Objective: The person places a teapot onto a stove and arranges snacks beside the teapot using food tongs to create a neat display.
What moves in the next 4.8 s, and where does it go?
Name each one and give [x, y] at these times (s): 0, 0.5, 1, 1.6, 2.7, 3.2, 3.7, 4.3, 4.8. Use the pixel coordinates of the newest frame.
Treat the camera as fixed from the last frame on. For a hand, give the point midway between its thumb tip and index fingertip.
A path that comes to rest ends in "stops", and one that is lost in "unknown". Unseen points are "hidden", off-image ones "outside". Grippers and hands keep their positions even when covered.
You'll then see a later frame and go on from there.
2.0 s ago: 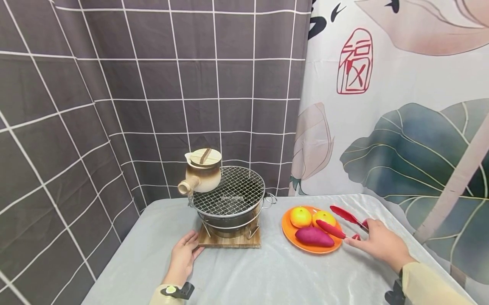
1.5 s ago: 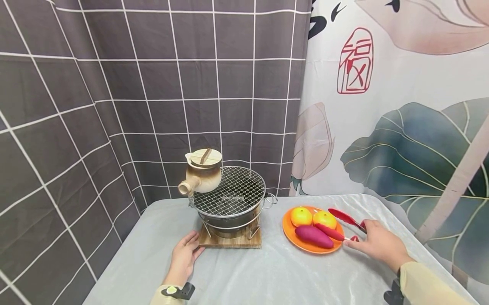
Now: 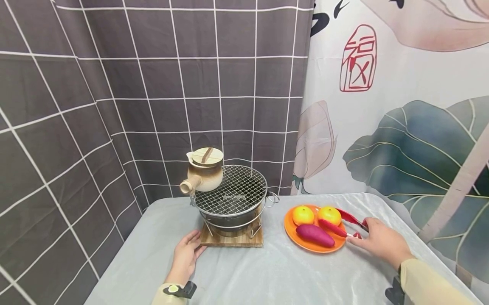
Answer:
red food tongs: [348, 229] [347, 218] [344, 210] [337, 199] [308, 178] [293, 175] [276, 172] [260, 173] [252, 175]
orange: [329, 217] [329, 207] [325, 198] [319, 190] [293, 171] [279, 168] [262, 165] [247, 166] [241, 168]
right hand: [361, 235] [362, 227] [356, 218] [349, 209] [319, 187] [305, 183] [287, 181] [271, 180] [263, 180]

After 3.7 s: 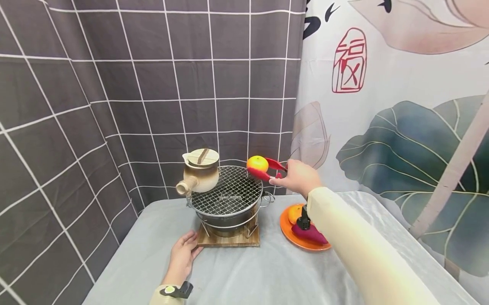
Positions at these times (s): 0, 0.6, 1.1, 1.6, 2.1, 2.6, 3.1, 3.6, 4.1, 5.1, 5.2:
red food tongs: [271, 172] [255, 173] [248, 175] [246, 175] [244, 176] [245, 176] [248, 176] [268, 176] [283, 177] [309, 192] [311, 195]
orange: [258, 165] [243, 167] [237, 168] [235, 170] stops
right hand: [282, 180] [266, 180] [259, 180] [256, 180] [255, 180] [255, 179] [261, 180] [280, 182] [296, 184] [322, 200] [324, 204]

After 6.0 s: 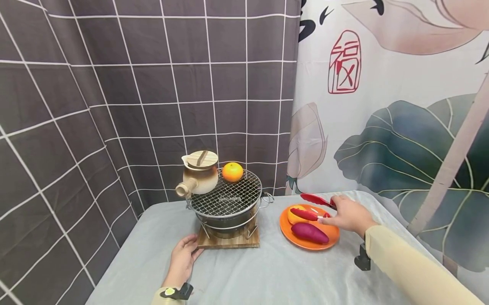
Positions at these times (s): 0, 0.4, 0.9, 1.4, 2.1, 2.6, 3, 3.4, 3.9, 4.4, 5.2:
red food tongs: [318, 210] [318, 213] [316, 214] [315, 214] [314, 214] [312, 213] [312, 212] [312, 206] [312, 198] [310, 189] [298, 178]
orange: [296, 216] [296, 216] [296, 216] [298, 213] [298, 213] [297, 213] [297, 212] [298, 207] [297, 197] [294, 189] [282, 179]
right hand: [328, 215] [328, 220] [326, 220] [326, 218] [325, 218] [322, 217] [323, 216] [324, 211] [323, 203] [321, 194] [311, 182]

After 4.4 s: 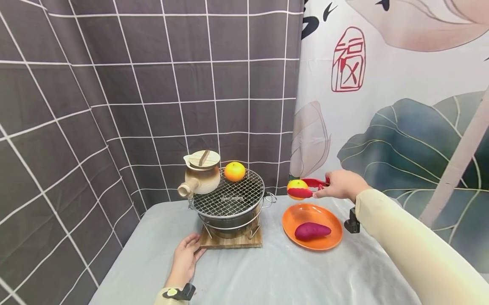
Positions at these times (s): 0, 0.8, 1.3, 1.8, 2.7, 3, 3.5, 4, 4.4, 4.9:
red food tongs: [313, 189] [301, 178] [292, 174] [283, 173] [271, 174] stops
orange: [297, 189] [285, 179] [276, 175] [267, 174] [256, 176] stops
right hand: [325, 194] [314, 182] [305, 177] [295, 176] [283, 176] [282, 178] stops

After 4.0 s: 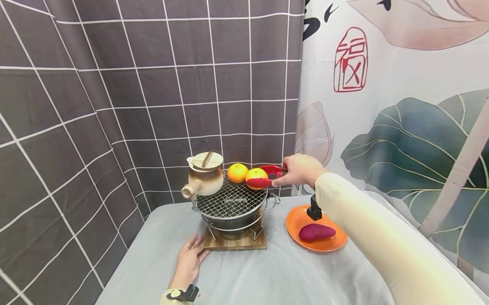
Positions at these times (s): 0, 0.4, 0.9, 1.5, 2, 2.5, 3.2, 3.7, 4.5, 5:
red food tongs: [273, 177] [273, 177] [273, 177] [274, 176] [279, 175] [296, 173] [322, 192] [337, 210] [343, 229] [341, 233]
right hand: [284, 180] [284, 180] [284, 181] [286, 180] [290, 177] [308, 177] [333, 195] [347, 212] [351, 228] [348, 234]

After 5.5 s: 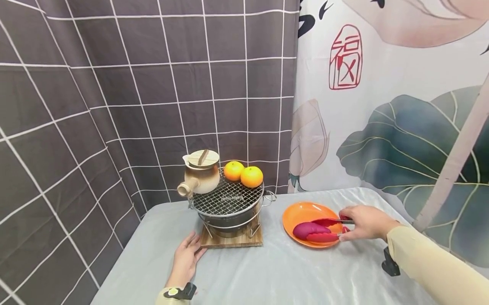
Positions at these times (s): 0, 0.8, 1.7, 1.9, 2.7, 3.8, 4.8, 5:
red food tongs: [336, 230] [335, 217] [326, 193] [321, 188] [298, 179] [267, 181] [254, 190] [254, 191]
purple sweet potato: [310, 230] [309, 218] [299, 192] [295, 188] [272, 181] [242, 184] [230, 193] [230, 194]
right hand: [343, 231] [342, 219] [335, 195] [331, 191] [307, 176] [277, 180] [263, 189] [262, 191]

